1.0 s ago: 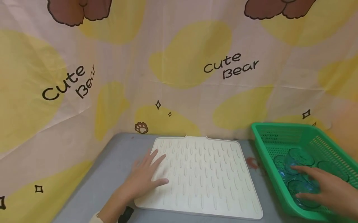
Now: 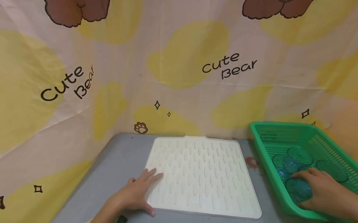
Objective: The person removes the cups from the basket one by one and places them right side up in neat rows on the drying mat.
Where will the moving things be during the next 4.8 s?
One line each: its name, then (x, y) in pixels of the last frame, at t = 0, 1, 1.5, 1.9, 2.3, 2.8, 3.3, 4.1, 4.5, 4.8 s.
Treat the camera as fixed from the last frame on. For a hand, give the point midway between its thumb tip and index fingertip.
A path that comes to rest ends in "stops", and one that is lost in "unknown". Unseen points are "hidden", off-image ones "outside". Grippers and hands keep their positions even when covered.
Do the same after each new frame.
clear blue cup: (297, 191) (294, 172) (291, 173) (278, 169) (243, 168) (219, 168) (203, 156) (185, 147) (180, 144) (176, 144)
right hand: (292, 192) (291, 165) (286, 168) (273, 166) (237, 165) (213, 165) (198, 154) (180, 144) (176, 140) (173, 140)

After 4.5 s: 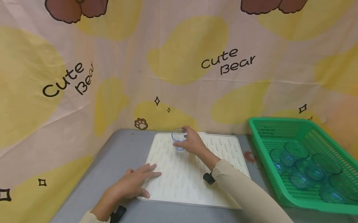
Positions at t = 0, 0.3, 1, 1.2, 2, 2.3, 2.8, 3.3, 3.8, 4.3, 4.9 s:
right hand: (176, 136) (172, 136) (173, 135) (173, 135) (177, 135) (187, 139) (223, 151) (278, 155) (305, 162) (305, 172) (305, 171)

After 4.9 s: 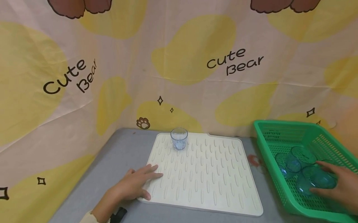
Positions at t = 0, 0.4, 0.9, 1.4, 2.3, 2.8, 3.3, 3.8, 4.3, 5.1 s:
clear blue cup: (315, 181) (310, 184) (308, 185) (309, 181) (313, 176) (314, 176) (310, 173) (303, 166) (272, 162) (240, 159)
right hand: (313, 177) (307, 180) (302, 185) (304, 177) (310, 168) (309, 167) (303, 166) (297, 160) (267, 159) (232, 156)

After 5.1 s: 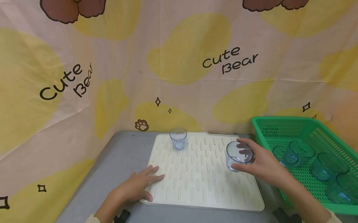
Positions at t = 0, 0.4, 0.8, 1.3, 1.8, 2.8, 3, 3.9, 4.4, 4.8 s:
clear blue cup: (239, 156) (229, 156) (223, 153) (217, 150) (209, 144) (201, 141) stops
right hand: (231, 153) (223, 153) (217, 151) (211, 146) (204, 141) (198, 137) (195, 136) (195, 136) (205, 135) (213, 142)

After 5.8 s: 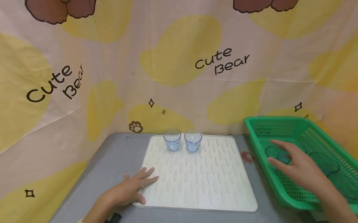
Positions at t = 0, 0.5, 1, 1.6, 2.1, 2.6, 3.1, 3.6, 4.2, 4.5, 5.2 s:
clear blue cup: (276, 156) (277, 158) (279, 159) (280, 161) (281, 164) (281, 166) (282, 162) (283, 160) (286, 158) (284, 156) (281, 153)
right hand: (267, 150) (276, 156) (276, 160) (278, 160) (280, 165) (280, 166) (282, 160) (281, 156) (280, 155) (278, 153) (276, 151)

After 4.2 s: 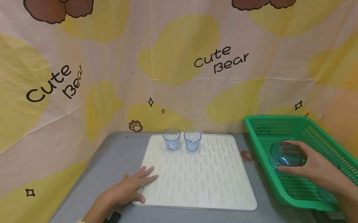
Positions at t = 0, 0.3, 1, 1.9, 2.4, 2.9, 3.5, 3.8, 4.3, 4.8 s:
clear blue cup: (286, 157) (284, 155) (281, 152) (261, 163) (243, 169) (226, 173) (217, 163) (216, 156) (215, 151) (215, 148)
right hand: (279, 154) (278, 152) (276, 149) (255, 160) (236, 167) (220, 172) (212, 162) (212, 155) (212, 149) (211, 146)

